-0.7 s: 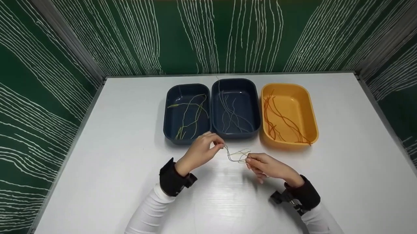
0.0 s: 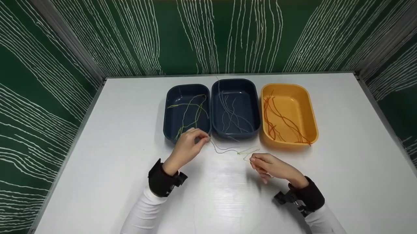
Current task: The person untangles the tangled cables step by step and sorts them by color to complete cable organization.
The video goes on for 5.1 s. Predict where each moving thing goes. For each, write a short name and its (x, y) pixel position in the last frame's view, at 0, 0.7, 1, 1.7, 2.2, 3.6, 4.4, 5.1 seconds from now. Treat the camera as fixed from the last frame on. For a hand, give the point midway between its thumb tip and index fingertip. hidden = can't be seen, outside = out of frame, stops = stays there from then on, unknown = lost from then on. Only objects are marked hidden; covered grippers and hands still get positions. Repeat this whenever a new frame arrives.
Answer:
thin gray cable: (225, 151) (214, 136) (217, 133) (228, 118) (231, 116) (230, 125) stops
thin yellow-green cable: (248, 153) (253, 154) (254, 154) (254, 153) (254, 154) (253, 155) (247, 156) (238, 151)
left hand: (217, 138) (206, 129) (210, 124) (225, 108) (232, 103) (235, 114) (249, 157) (227, 148)

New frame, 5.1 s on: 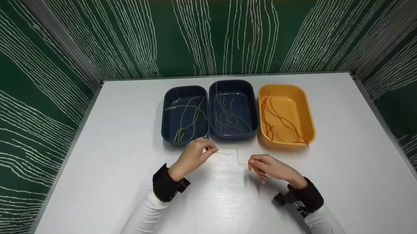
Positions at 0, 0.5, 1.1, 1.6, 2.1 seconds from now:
thin yellow-green cable: (237, 151) (226, 152) (207, 140) (193, 125) hidden
left hand: (225, 149) (211, 145) (192, 134) (179, 127) unknown

